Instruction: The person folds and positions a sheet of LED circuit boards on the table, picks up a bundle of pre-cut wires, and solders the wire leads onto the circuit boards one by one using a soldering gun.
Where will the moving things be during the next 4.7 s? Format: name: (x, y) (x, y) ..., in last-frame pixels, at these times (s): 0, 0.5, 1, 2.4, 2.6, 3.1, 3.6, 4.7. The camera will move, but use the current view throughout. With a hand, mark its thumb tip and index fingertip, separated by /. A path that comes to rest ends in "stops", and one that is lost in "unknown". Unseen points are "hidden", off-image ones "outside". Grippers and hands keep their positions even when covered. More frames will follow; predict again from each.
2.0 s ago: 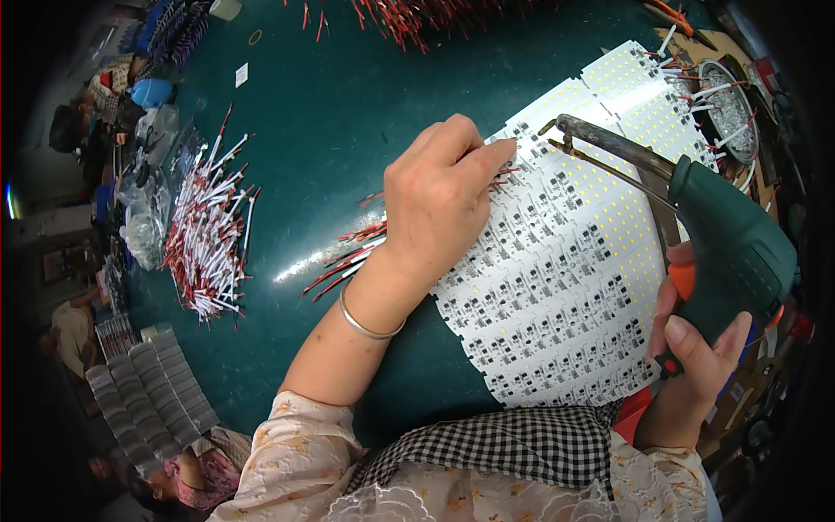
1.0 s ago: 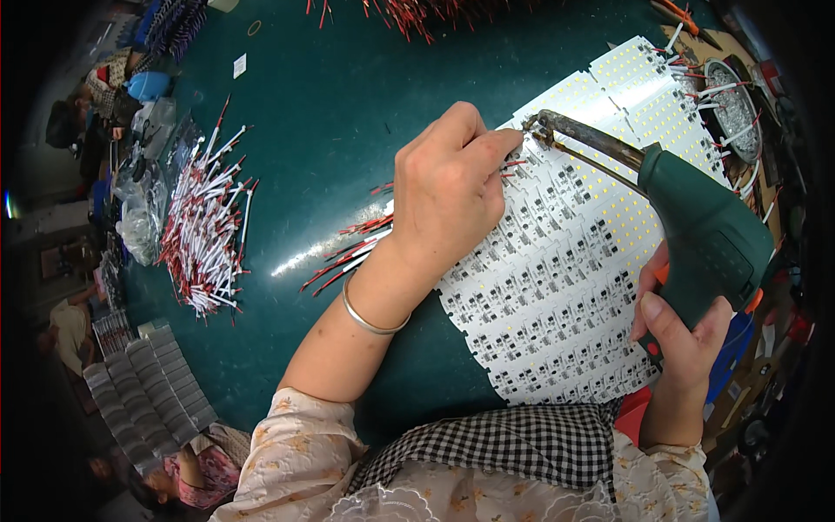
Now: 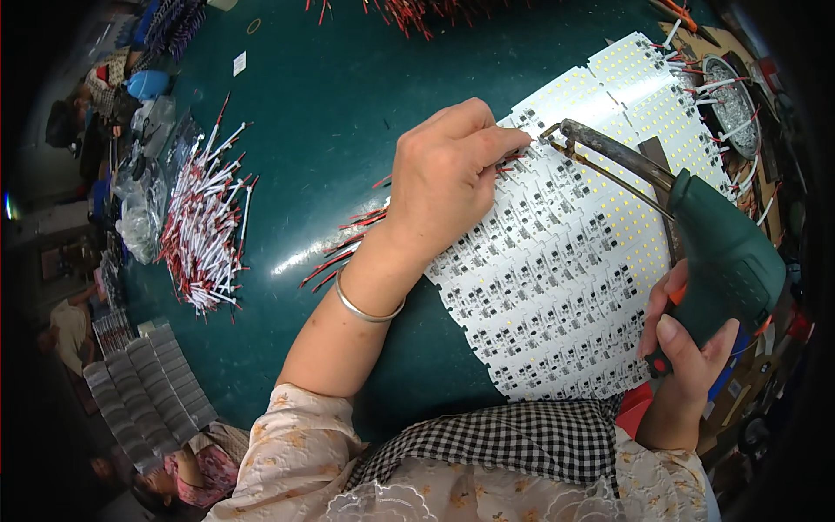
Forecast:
green soldering gun: (707, 228) (687, 229) (753, 263) outside outside outside hidden (540, 444)
bundle of red and white wires: hidden hidden hidden hidden (164, 334) (158, 351) (193, 421) (327, 372)
left hand: (480, 148)/(519, 137) (481, 152)/(522, 140) (470, 173)/(509, 155) (190, 331)/(162, 315) (189, 327)/(166, 314) (165, 344)/(157, 336) (183, 417)/(172, 399) (343, 367)/(352, 364)
right hand: (669, 313)/(680, 263) (647, 319)/(669, 257) (701, 365)/(714, 271) outside/(605, 521) outside outside outside (492, 489)/(543, 424)

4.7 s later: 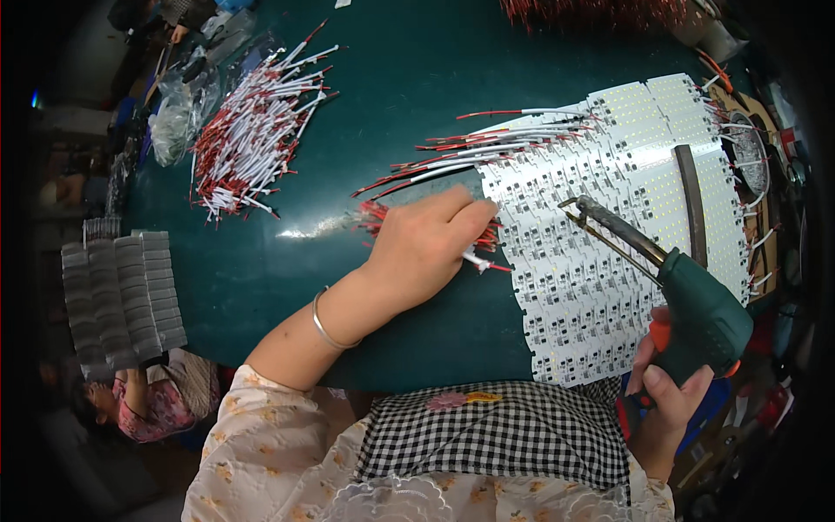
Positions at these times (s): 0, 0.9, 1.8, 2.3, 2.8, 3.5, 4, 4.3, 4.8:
green soldering gun: (691, 295) (601, 201) (619, 196) (615, 223) (602, 227) (663, 194) (665, 201) (654, 195) (633, 204)
bundle of red and white wires: (434, 230) (425, 184) (429, 187) (430, 183) (429, 190) (444, 184) (462, 172) (462, 174) (461, 183)
left hand: (454, 231)/(485, 212) (452, 183)/(466, 162) (452, 187)/(471, 162) (460, 182)/(475, 171) (462, 193)/(475, 173) (468, 191)/(488, 165) (481, 168)/(500, 154) (482, 173)/(505, 157) (480, 182)/(506, 161)
right hand: (656, 365)/(673, 300) (570, 263)/(582, 228) (583, 249)/(597, 229) (584, 273)/(596, 253) (570, 285)/(581, 252) (633, 251)/(639, 226) (637, 261)/(640, 228) (632, 242)/(634, 223) (609, 253)/(615, 229)

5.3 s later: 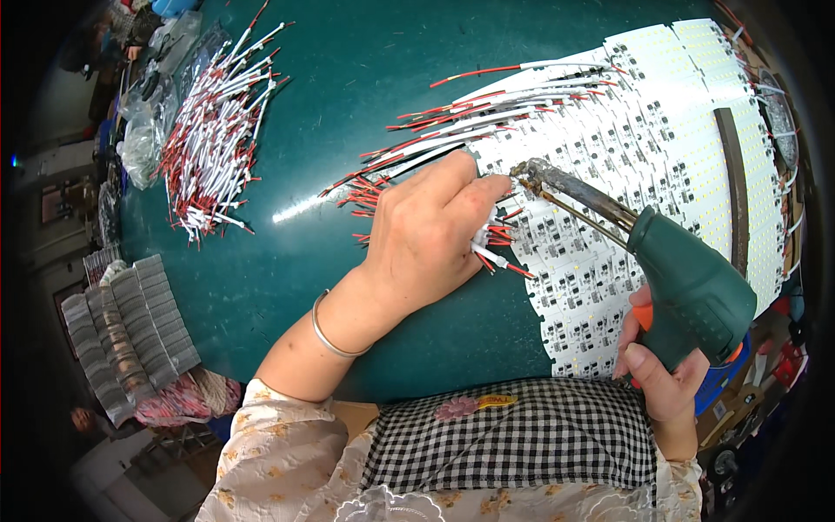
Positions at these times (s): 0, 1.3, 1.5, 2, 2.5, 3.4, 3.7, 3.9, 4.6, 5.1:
green soldering gun: (676, 264) (675, 297) (701, 302) (761, 281) (755, 277) (729, 261) (732, 257) (723, 259) (733, 258) (734, 285)
bundle of red and white wires: (436, 219) (439, 219) (441, 222) (457, 238) (495, 212) (485, 203) (483, 199) (482, 200) (473, 201) (485, 200)
left hand: (469, 215)/(502, 184) (485, 218)/(515, 198) (490, 224)/(516, 201) (508, 227)/(550, 192) (533, 203)/(571, 180) (517, 194)/(556, 172) (511, 190)/(552, 172) (509, 189)/(550, 171) (495, 192)/(542, 172) (521, 202)/(561, 184)
right hand: (627, 350)/(644, 282) (627, 375)/(642, 334) (633, 382)/(653, 334) (714, 366)/(718, 296) (721, 355)/(722, 292) (679, 353)/(696, 281) (691, 339)/(697, 281) (684, 343)/(692, 282) (678, 353)/(692, 284) (695, 358)/(701, 304)

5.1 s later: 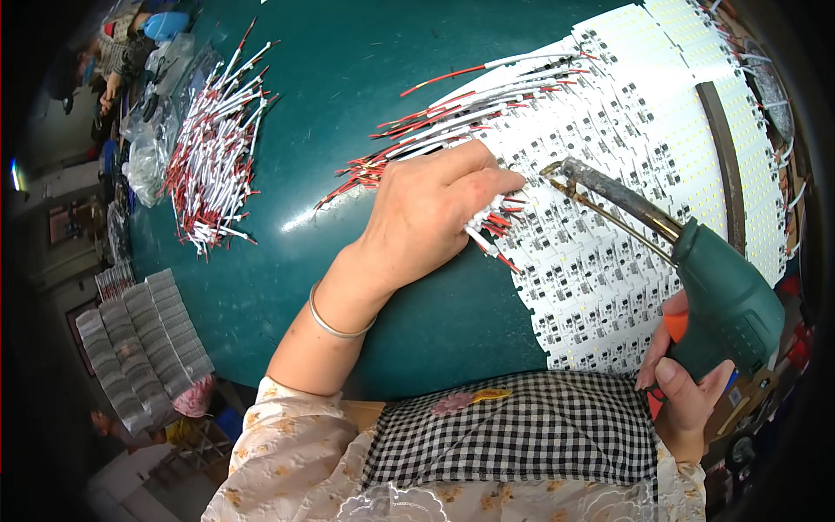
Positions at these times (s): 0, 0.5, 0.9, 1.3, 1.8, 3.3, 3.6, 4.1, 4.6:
green soldering gun: (712, 271) (682, 286) (677, 294) (764, 282) (775, 279) (705, 242) (742, 242) (731, 272) (697, 280)
bundle of red and white wires: (437, 201) (436, 207) (440, 212) (440, 214) (464, 208) (461, 203) (463, 201) (462, 197) (459, 209)
left hand: (475, 200)/(510, 179) (483, 204)/(509, 183) (489, 211)/(511, 188) (485, 217)/(516, 190) (502, 188)/(541, 163) (509, 183)/(531, 155) (504, 184)/(530, 159) (515, 193)/(543, 167) (509, 202)/(534, 174)
right hand: (665, 352)/(678, 293) (629, 368)/(649, 312) (627, 369)/(644, 337) (705, 370)/(736, 297) (714, 382)/(736, 290) (658, 330)/(675, 268) (693, 332)/(699, 268) (684, 351)/(698, 297) (644, 359)/(667, 300)

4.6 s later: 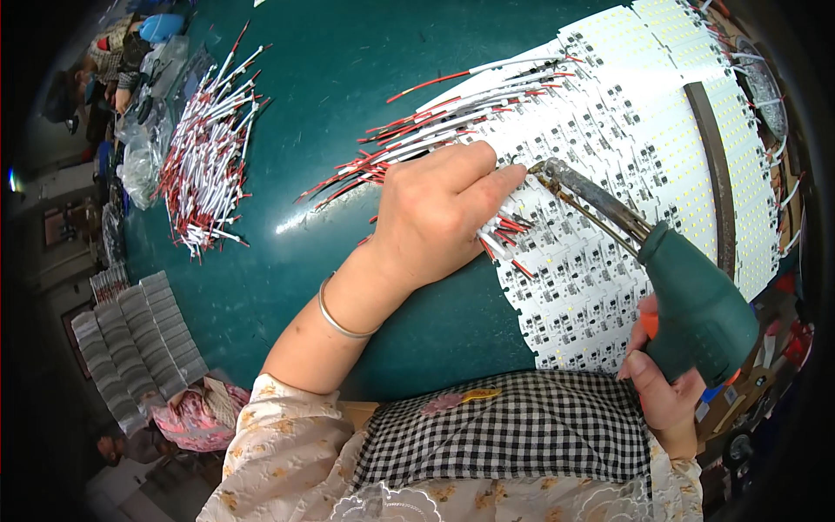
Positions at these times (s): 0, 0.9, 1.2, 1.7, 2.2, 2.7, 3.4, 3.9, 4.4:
green soldering gun: (682, 277) (771, 260) (771, 254) (746, 240) (716, 238) (751, 245) (715, 267) (759, 268) (783, 270)
bundle of red and white wires: (444, 210) (477, 186) (490, 187) (473, 187) (458, 189) (464, 186) (475, 187) (480, 197) (502, 179)
left hand: (493, 203)/(516, 175) (514, 175)/(552, 138) (518, 181)/(563, 155) (505, 174)/(547, 148) (501, 183)/(533, 148) (500, 181)/(535, 150) (522, 185)/(554, 160) (523, 193)/(558, 170) (537, 176)/(588, 138)
right hand: (630, 356)/(653, 297) (726, 354)/(731, 275) (728, 345)/(728, 272) (701, 339)/(708, 264) (671, 327)/(683, 285) (701, 341)/(708, 266) (671, 346)/(684, 299) (709, 350)/(719, 284) (741, 361)/(747, 282)

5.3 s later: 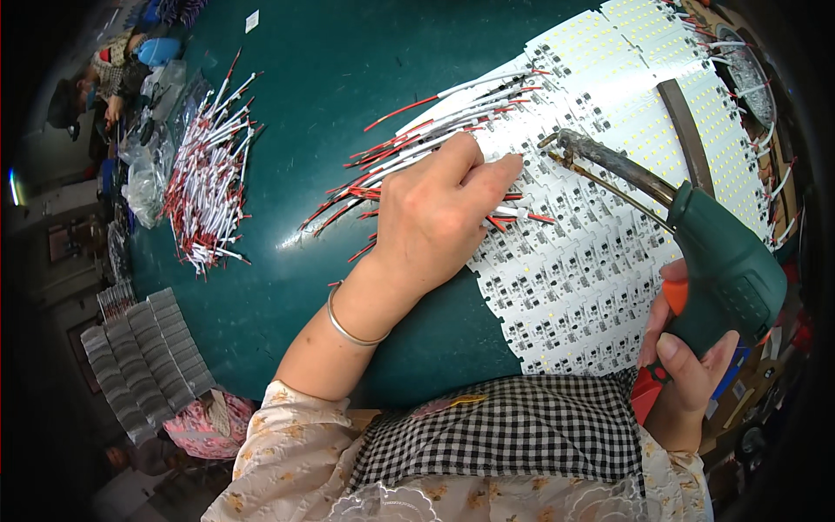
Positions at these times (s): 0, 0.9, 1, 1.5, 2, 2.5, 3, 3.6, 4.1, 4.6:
green soldering gun: (712, 239) (704, 231) (702, 232) (691, 228) (714, 227) (716, 244) (702, 259) (724, 264) hidden (772, 230)
bundle of red and white wires: (444, 211) (444, 197) (442, 196) (436, 191) (436, 195) (443, 195) (444, 195) (455, 203) (459, 184) (478, 200)
left hand: (478, 183)/(509, 164) (467, 193)/(512, 160) (464, 195)/(513, 160) (453, 193)/(510, 158) (448, 196)/(507, 163) (452, 195)/(516, 167) (463, 197)/(521, 170) (470, 198)/(525, 171) (496, 177)/(524, 142) (507, 176)/(552, 128)
right hand: (670, 331)/(679, 260) (660, 322)/(667, 259) (660, 321)/(669, 258) (646, 321)/(662, 255) (671, 320)/(680, 255) (674, 332)/(683, 268) (660, 344)/(675, 285) (665, 346)/(683, 290) (765, 358)/(789, 269) (733, 325)/(735, 249)

